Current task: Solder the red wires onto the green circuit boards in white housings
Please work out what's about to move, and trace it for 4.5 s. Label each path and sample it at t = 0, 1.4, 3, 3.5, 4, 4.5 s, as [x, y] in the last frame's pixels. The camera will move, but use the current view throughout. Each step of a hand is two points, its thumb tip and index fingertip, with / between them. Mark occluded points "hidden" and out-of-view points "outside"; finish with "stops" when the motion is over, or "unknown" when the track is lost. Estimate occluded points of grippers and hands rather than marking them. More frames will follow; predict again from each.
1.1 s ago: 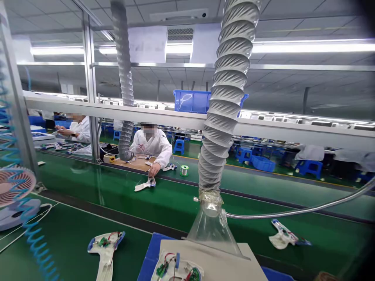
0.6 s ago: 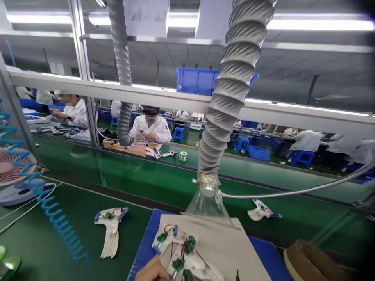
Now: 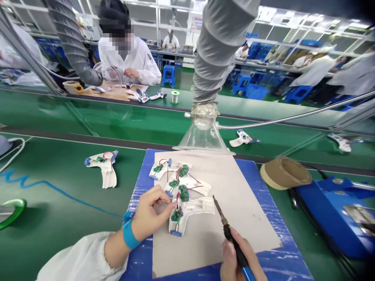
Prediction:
soldering iron with blue and black handle: hidden [227, 257] hidden [211, 229] [219, 229] [218, 230]
white housing with green circuit board: [186, 211] [185, 210] [187, 210] [188, 210] [194, 208] [192, 210]
left hand: [173, 201]/[169, 206] [175, 202]/[171, 207] [166, 183]/[177, 183] [182, 198]/[183, 203] [199, 199]/[200, 202] [200, 201]/[201, 206]

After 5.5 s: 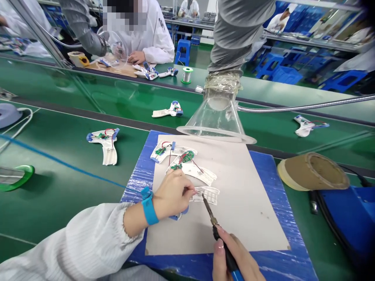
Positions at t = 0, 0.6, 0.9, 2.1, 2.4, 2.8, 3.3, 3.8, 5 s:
soldering iron with blue and black handle: [223, 244] [221, 241] [224, 240] [222, 238] [222, 238] [227, 240] [229, 239] [228, 245] [242, 244]
white housing with green circuit board: [196, 196] [195, 196] [196, 195] [197, 193] [197, 194] [198, 194] [199, 195] [200, 199] [154, 135]
left hand: [193, 192]/[194, 197] [193, 192]/[193, 197] [193, 192]/[194, 197] [195, 190]/[195, 197] [196, 191]/[195, 198] [195, 190]/[194, 198] [193, 190]/[194, 196] [193, 190]/[194, 195] [140, 126]/[138, 121]
right hand: [222, 240]/[218, 232] [221, 235]/[216, 229] [224, 236]/[219, 229] [218, 232]/[217, 223] [217, 232]/[217, 224] [222, 235]/[221, 225] [223, 234]/[224, 223] [224, 237]/[223, 227] [237, 237]/[237, 228]

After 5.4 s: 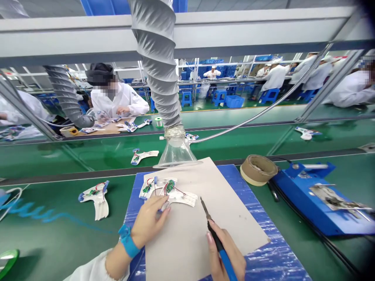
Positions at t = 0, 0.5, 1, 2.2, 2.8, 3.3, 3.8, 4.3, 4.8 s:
soldering iron with blue and black handle: [216, 238] [211, 248] [219, 253] [207, 271] [210, 261] [209, 261] [209, 247] [202, 252] [197, 254]
white housing with green circuit board: [176, 196] [175, 229] [172, 228] [172, 228] [172, 229] [173, 230] [170, 229] [175, 232] [175, 234]
left hand: [165, 206]/[169, 197] [162, 229]/[171, 222] [164, 219]/[161, 225] [165, 221]/[161, 227] [166, 219]/[162, 224] [167, 220]/[163, 225] [156, 209]/[158, 207] [172, 216]/[173, 221] [167, 228]/[163, 236]
right hand: [211, 236]/[209, 224] [200, 230]/[199, 215] [212, 253]/[213, 233] [207, 271]/[197, 257] [209, 259]/[202, 248] [208, 255]/[201, 247] [204, 246]/[202, 229] [195, 242]/[191, 224] [196, 246]/[188, 223]

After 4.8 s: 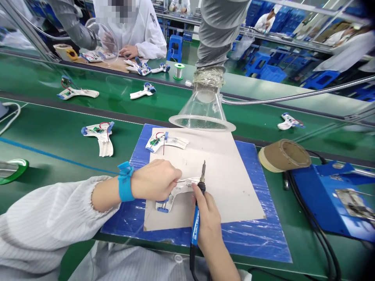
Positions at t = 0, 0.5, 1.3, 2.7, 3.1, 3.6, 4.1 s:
soldering iron with blue and black handle: [198, 209] [211, 220] [213, 228] [212, 228] [210, 224] stops
left hand: [173, 182]/[169, 188] [184, 183]/[185, 185] [183, 184]/[184, 189] [183, 185]/[184, 189] [185, 183]/[185, 188] [186, 182]/[185, 189] [186, 180]/[185, 188]
right hand: [197, 202]/[196, 184] [202, 202]/[202, 190] [209, 225]/[208, 214] [208, 220]/[207, 211] [205, 217]/[204, 207] stops

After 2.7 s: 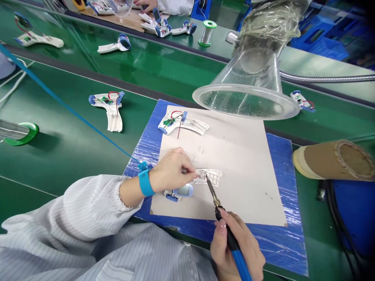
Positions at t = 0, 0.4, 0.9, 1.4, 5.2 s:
soldering iron with blue and black handle: [228, 232] [225, 226] [225, 225] [225, 223] [251, 221]
white housing with green circuit board: [193, 180] [195, 178] [196, 176] [197, 175] [69, 28]
white housing with green circuit board: [302, 101] [302, 101] [302, 101] [302, 101] [197, 203]
left hand: [195, 175]/[196, 179] [198, 173]/[197, 179] [199, 172]/[197, 180] [200, 171]/[198, 179] [179, 216]/[181, 190]
right hand: [222, 220]/[224, 213] [217, 215]/[221, 207] [219, 214]/[221, 205] [215, 213]/[220, 204] [241, 210]/[240, 196]

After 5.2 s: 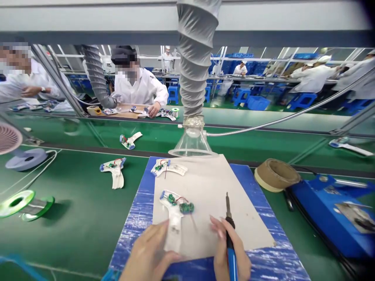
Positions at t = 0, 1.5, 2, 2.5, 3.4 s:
soldering iron with blue and black handle: [230, 238] hidden hidden [213, 249] [219, 248]
white housing with green circuit board: [175, 216] [188, 204] [184, 205] stops
left hand: [174, 250]/[172, 223] [184, 205]/[178, 209] [174, 196]/[170, 201] stops

